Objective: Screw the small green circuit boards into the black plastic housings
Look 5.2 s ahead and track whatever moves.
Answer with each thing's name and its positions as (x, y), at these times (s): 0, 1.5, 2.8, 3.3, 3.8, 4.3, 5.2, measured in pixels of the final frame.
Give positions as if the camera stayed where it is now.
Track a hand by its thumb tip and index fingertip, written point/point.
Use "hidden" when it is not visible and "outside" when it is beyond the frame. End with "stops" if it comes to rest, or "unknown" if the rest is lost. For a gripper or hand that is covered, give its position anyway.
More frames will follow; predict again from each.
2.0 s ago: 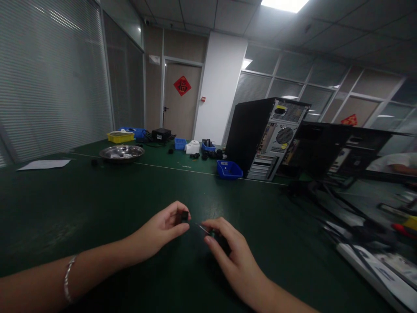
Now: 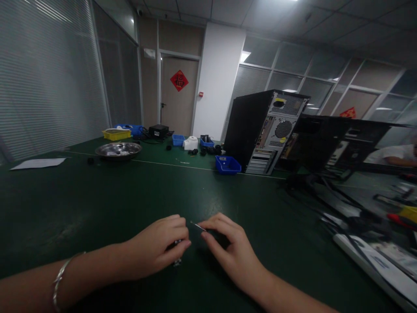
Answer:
small screwdriver with dark green handle: (210, 233) (211, 235) (217, 236) (213, 241) (205, 254) (208, 247) (209, 255)
small black plastic housing: (176, 243) (186, 247) (194, 240) (193, 242) (194, 239) (148, 179) (157, 187)
small green circuit board: (177, 262) (177, 262) (201, 238) (197, 243) hidden hidden hidden
left hand: (188, 244)/(186, 255) (188, 259)/(205, 252) (194, 260)/(200, 230) (195, 267)/(199, 235) (201, 255)/(204, 239) (151, 179)/(156, 174) (159, 184)/(165, 182)
right hand: (204, 234)/(194, 230) (204, 235)/(196, 234) (203, 243)/(203, 234) (200, 254)/(199, 241) (196, 259)/(194, 249) (203, 251)/(194, 239) (203, 260)/(195, 257)

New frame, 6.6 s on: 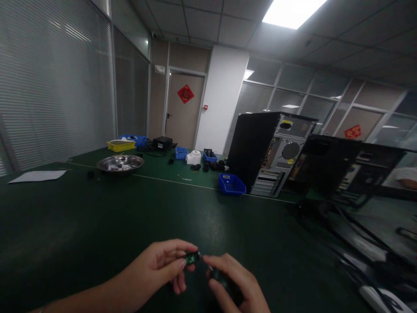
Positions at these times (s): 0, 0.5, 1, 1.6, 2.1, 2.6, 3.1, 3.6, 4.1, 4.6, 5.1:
small screwdriver with dark green handle: (216, 275) (212, 281) (215, 288) (215, 292) (213, 298) (208, 284) (212, 283) (211, 290) (213, 291) (212, 288) (215, 282)
small black plastic housing: (193, 256) (190, 263) (191, 269) (189, 273) (189, 282) (182, 255) (187, 259) (185, 263) (187, 264) (187, 262) (174, 288)
small green circuit board: (191, 259) (189, 266) (189, 272) (188, 275) (187, 284) hidden hidden hidden (189, 268) (186, 265) (187, 292)
left hand: (190, 261)/(197, 251) (189, 267)/(196, 260) (189, 272)/(196, 267) (186, 272)/(195, 266) (189, 283)/(198, 274) (186, 260)/(190, 248) (188, 270)/(200, 258) (189, 268)/(197, 256) (191, 270)/(196, 262) (190, 261)/(194, 257) (191, 308)/(189, 310)
right hand: (212, 285)/(203, 263) (208, 290)/(194, 275) (208, 299)/(195, 280) (207, 305)/(197, 280) outside/(196, 287) (208, 296)/(199, 267) (209, 295)/(200, 265) (206, 296)/(191, 277) (208, 296)/(191, 278) (207, 296)/(195, 284) (210, 286)/(200, 274)

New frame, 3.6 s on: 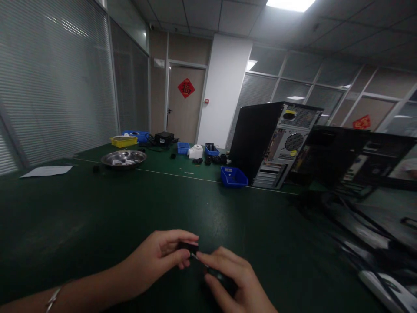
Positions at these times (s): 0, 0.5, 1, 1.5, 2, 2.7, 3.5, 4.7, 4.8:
small screwdriver with dark green handle: (212, 273) (215, 274) (214, 271) (217, 266) (218, 265) (212, 284) (205, 305) (217, 280) (215, 281)
small black plastic housing: (188, 249) (189, 249) (190, 248) (178, 271) (179, 268) (178, 268) (187, 255) (193, 277) (193, 277)
small green circuit board: hidden (191, 253) (189, 251) (190, 274) (191, 301) (186, 306) hidden (198, 280) (197, 281)
left hand: (191, 253)/(199, 243) (194, 254)/(199, 248) (193, 247)/(196, 243) (194, 288)/(193, 290) (191, 293)/(196, 280) (177, 301)/(188, 266) (189, 277)/(197, 246) outside/(202, 272) outside/(200, 272)
right hand: (208, 278)/(193, 261) (210, 278)/(194, 261) (209, 278)/(198, 267) (212, 270)/(202, 258) (210, 271)/(201, 260) outside outside (198, 294)/(201, 277) (196, 296)/(201, 278)

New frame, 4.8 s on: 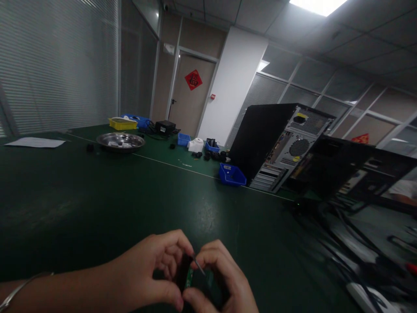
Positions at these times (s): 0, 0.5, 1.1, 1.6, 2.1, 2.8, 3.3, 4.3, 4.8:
small screwdriver with dark green handle: (208, 279) (208, 286) (211, 284) (203, 291) (212, 275) (207, 273) (211, 274) (210, 276) (203, 287)
small black plastic housing: (184, 272) (183, 276) (176, 211) (130, 168) (171, 218) (178, 250) (179, 251) (186, 246) (182, 242)
small green circuit board: (190, 277) (188, 282) hidden hidden hidden (179, 249) (181, 251) (184, 248) (185, 247)
left hand: outside/(193, 267) outside/(191, 276) (180, 213)/(183, 217) (133, 169)/(138, 166) (177, 215)/(181, 216) (188, 262)/(196, 246) (191, 265)/(197, 250) (190, 248)/(191, 242) (187, 244)/(187, 235)
right hand: (186, 292)/(193, 274) (183, 296)/(189, 276) (199, 285)/(198, 250) (190, 293)/(184, 282) (199, 280)/(193, 270) (204, 286)/(192, 265) (205, 281)/(192, 266) (205, 283)/(191, 267) (195, 299)/(186, 254)

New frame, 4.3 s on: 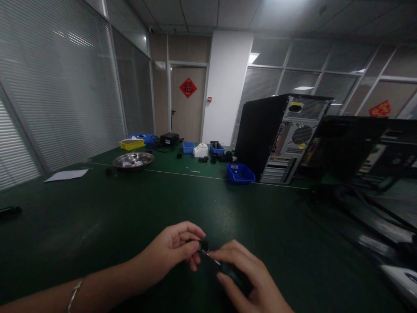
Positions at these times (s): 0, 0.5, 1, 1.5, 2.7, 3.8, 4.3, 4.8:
small screwdriver with dark green handle: (226, 269) (221, 279) (225, 258) (228, 263) (227, 264) (228, 264) outside (218, 304)
small black plastic housing: (202, 245) (198, 243) (199, 241) (206, 243) (201, 244) (191, 277) (192, 272) (191, 267)
small green circuit board: (200, 247) (201, 246) (202, 246) (203, 245) hidden (211, 310) hidden hidden
left hand: (204, 246)/(206, 241) (202, 243)/(201, 236) (203, 257)/(214, 238) (204, 255)/(214, 237) (204, 243)/(205, 242) outside/(214, 283) outside/(206, 273) (191, 305)/(205, 264)
right hand: (223, 276)/(208, 262) (217, 291)/(202, 252) (223, 269)/(209, 255) (224, 270)/(210, 254) (223, 270)/(208, 255) (223, 273)/(213, 260) outside outside/(205, 309)

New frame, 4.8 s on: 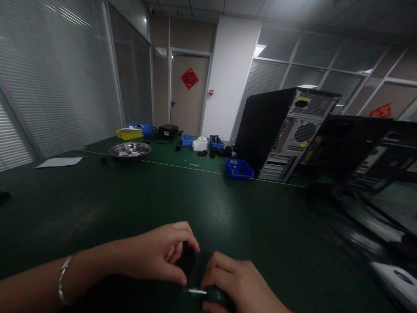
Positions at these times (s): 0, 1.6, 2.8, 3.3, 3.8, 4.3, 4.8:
small screwdriver with dark green handle: (213, 295) (223, 274) hidden (222, 267) (222, 265) (227, 247) (223, 258)
small black plastic housing: (187, 259) (202, 269) (173, 199) (145, 174) (146, 174) (170, 194) (198, 235)
small green circuit board: hidden (209, 277) hidden hidden hidden hidden (197, 237)
left hand: (187, 296)/(202, 256) outside/(213, 263) (177, 199)/(180, 199) (146, 170)/(150, 168) (149, 178)/(152, 173) (172, 189)/(177, 185) (199, 233)/(203, 230)
right hand: (208, 312)/(200, 299) (210, 286)/(211, 271) unknown

